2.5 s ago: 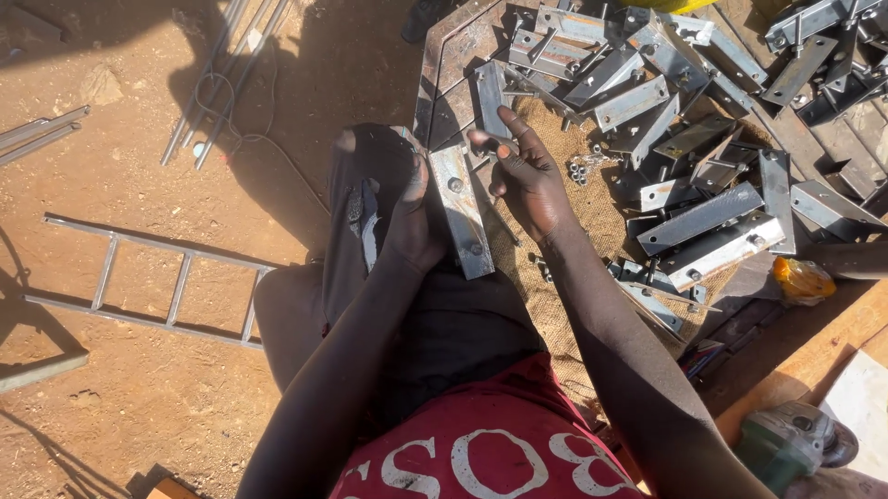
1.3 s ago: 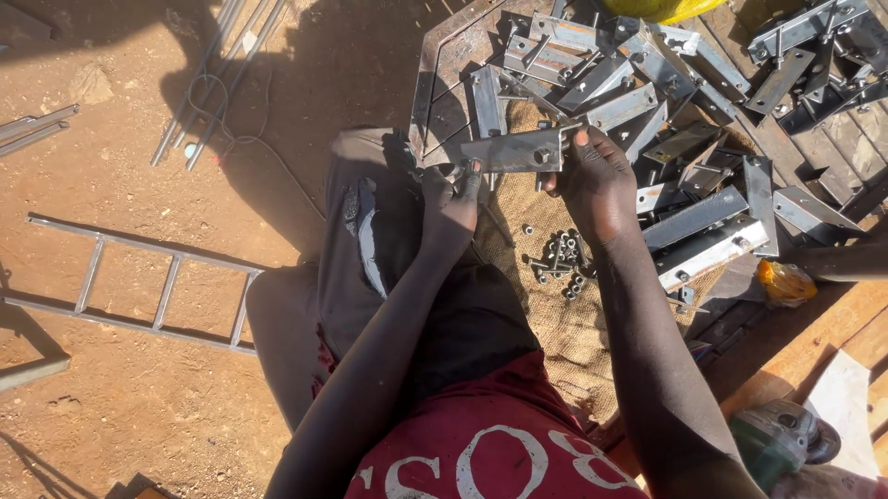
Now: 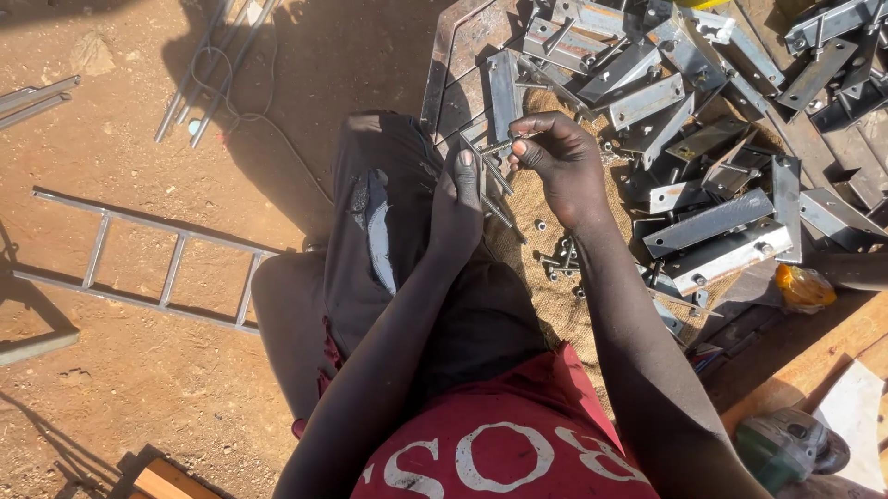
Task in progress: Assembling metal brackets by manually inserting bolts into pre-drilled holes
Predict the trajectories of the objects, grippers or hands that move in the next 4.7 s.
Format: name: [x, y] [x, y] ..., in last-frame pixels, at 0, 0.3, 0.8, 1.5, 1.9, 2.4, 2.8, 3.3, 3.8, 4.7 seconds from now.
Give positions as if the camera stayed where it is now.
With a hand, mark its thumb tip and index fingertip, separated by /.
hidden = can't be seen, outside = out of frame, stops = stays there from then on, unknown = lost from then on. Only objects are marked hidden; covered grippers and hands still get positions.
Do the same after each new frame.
steel angle bracket with bolts: [486, 173] [486, 172] [484, 172] [490, 174] [488, 174] [482, 173] [477, 169] [441, 148] [468, 93] [468, 93]
left hand: [469, 142]/[468, 112] [466, 148]/[461, 119] [471, 149]/[467, 122] [474, 149]/[476, 124] [470, 157]/[468, 133] [466, 156]/[467, 131] [455, 154]/[454, 126] [415, 143]/[403, 131] [428, 147]/[421, 127] [426, 143]/[441, 130]
right hand: [515, 141]/[515, 127] [517, 143]/[513, 130] [509, 152]/[507, 136] [524, 126]/[519, 159] [540, 139]/[547, 94] [530, 145]/[552, 84] [546, 141]/[542, 110] [463, 187]/[466, 184] [505, 126]/[510, 116] [580, 165]/[581, 156]

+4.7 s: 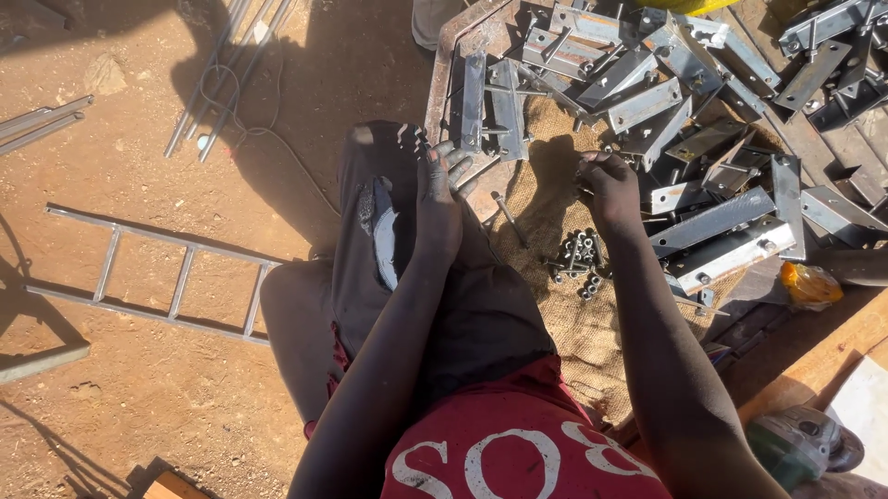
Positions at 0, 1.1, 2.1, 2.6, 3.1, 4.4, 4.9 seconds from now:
steel angle bracket with bolts: [472, 103] [516, 148] [479, 204] [474, 205] stops
left hand: [431, 149]/[445, 137] [513, 143]/[490, 121] [465, 149]/[478, 164] [453, 159]/[470, 176] [455, 158]/[467, 177] [453, 158]/[470, 180] [453, 157]/[462, 183]
right hand: [581, 168]/[582, 159] [517, 132]/[521, 158] [536, 153]/[518, 160] [506, 166]/[506, 147] [508, 168]/[501, 161] [531, 172]/[519, 144] [529, 172]/[525, 139]

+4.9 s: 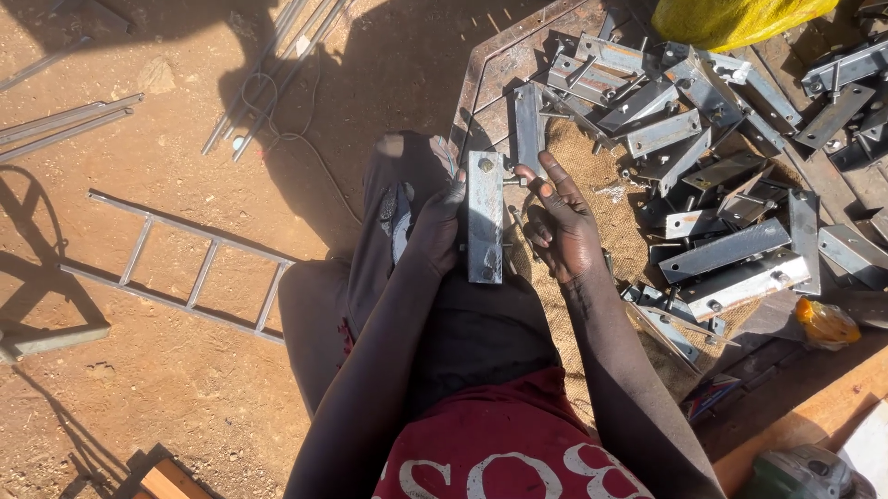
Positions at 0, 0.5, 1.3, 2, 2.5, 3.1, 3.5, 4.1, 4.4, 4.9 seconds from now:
steel angle bracket with bolts: [484, 218] [489, 213] [456, 209] [456, 212] [449, 205] [445, 210] [444, 205] [459, 188] [522, 84] [493, 98]
steel angle bracket with bolts: [573, 114] [573, 114] [573, 114] [573, 114] [573, 114] [573, 114] [573, 114] [573, 114] [578, 108] [585, 100]
left hand: [471, 165]/[477, 191] [471, 166]/[478, 189] [429, 171]/[443, 171] [431, 167]/[448, 171] [435, 170]/[455, 183] [415, 179]/[446, 182] [419, 182]/[447, 172] [432, 163]/[446, 170] [434, 163]/[469, 161] [437, 162]/[475, 163]
right hand: [542, 185]/[541, 155] [568, 189]/[562, 176] [513, 233]/[512, 216] [510, 224]/[507, 238] [536, 231]/[540, 188] [534, 228]/[526, 202] [524, 235]/[529, 189] [472, 208]/[491, 214] [540, 97]/[536, 107] [585, 124]/[594, 116]

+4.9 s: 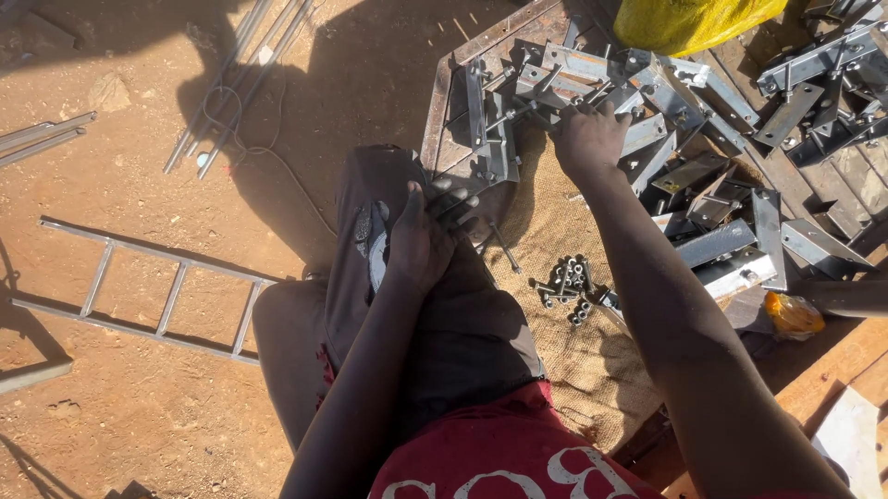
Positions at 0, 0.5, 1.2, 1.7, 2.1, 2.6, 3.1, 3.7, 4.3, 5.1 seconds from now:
steel angle bracket with bolts: [555, 111] [573, 138] [454, 229] [453, 238] [450, 243] [455, 245] [458, 242] [464, 245] [467, 248] [450, 199]
left hand: [411, 184]/[451, 182] [418, 182]/[453, 184] [424, 184]/[428, 188] [429, 185]/[445, 185] [423, 179]/[437, 185] [417, 181]/[444, 188] [440, 184]/[452, 186] [477, 218]/[467, 202] [475, 202]/[474, 202] [423, 156]/[446, 149]
right hand: [556, 135]/[565, 127] [598, 138]/[592, 137] [512, 222]/[506, 225] [583, 274]/[591, 269] [585, 244]/[592, 238] [569, 283]/[576, 267] [561, 245]/[557, 238] [517, 232]/[515, 217] [517, 233]/[523, 218] [485, 147]/[489, 172]

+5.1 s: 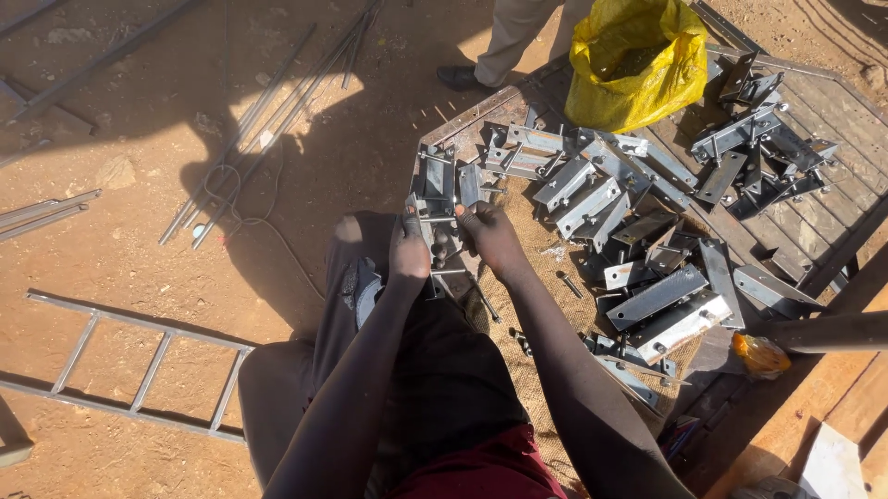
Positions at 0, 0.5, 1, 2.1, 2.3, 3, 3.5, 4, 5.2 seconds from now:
steel angle bracket with bolts: [429, 249] [429, 255] [429, 255] [428, 257] [427, 259] [430, 259] [429, 259] [429, 260] [455, 269]
left hand: [405, 215]/[426, 209] [406, 212]/[433, 228] [411, 213]/[418, 208] [415, 214]/[418, 211] [416, 216]/[420, 213] [410, 216]/[406, 210] [405, 217]/[402, 215] [408, 212]/[410, 213] [464, 234]/[456, 224]
right hand: [458, 206]/[463, 227] [458, 216]/[458, 211] [455, 225]/[455, 214] [476, 232]/[476, 209] [485, 226]/[479, 211] [458, 237]/[466, 210] [473, 226]/[477, 201] [474, 229]/[481, 202] [466, 229]/[467, 239]

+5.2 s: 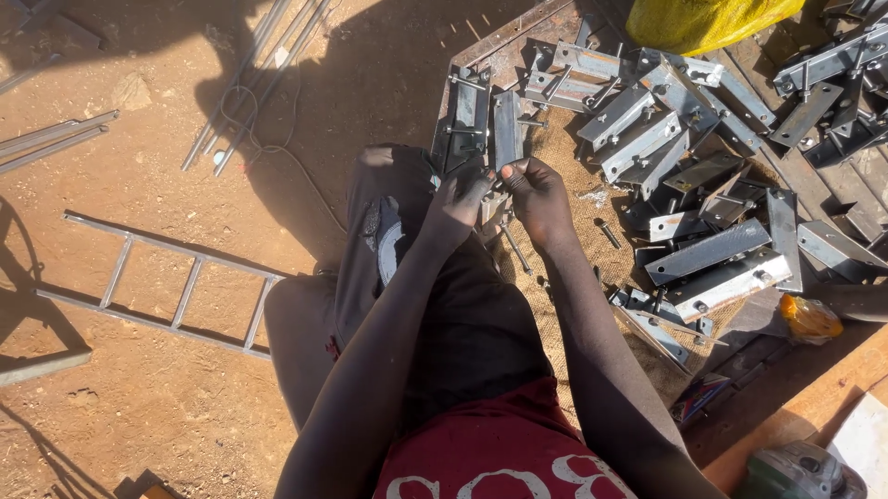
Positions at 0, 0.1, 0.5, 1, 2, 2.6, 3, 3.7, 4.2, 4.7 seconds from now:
steel angle bracket with bolts: [486, 211] [490, 212] [477, 209] [481, 216] [482, 219] [479, 211] [480, 214] [467, 199] [507, 171] [507, 171]
left hand: [499, 171]/[490, 159] [494, 184]/[496, 179] [492, 171]/[482, 173] [497, 178]/[486, 174] [487, 178]/[485, 181] [477, 171]/[479, 172] [482, 168]/[482, 174] [439, 131]/[446, 134] [448, 145]/[437, 139] [446, 147]/[447, 143]
right hand: [502, 166]/[501, 178] [500, 169]/[501, 182] [521, 201]/[514, 189] [523, 187]/[519, 178] [492, 182]/[494, 170] [534, 175]/[521, 155] [514, 171]/[523, 135] [471, 218]/[475, 209] [535, 186]/[538, 179] [610, 214]/[610, 205]

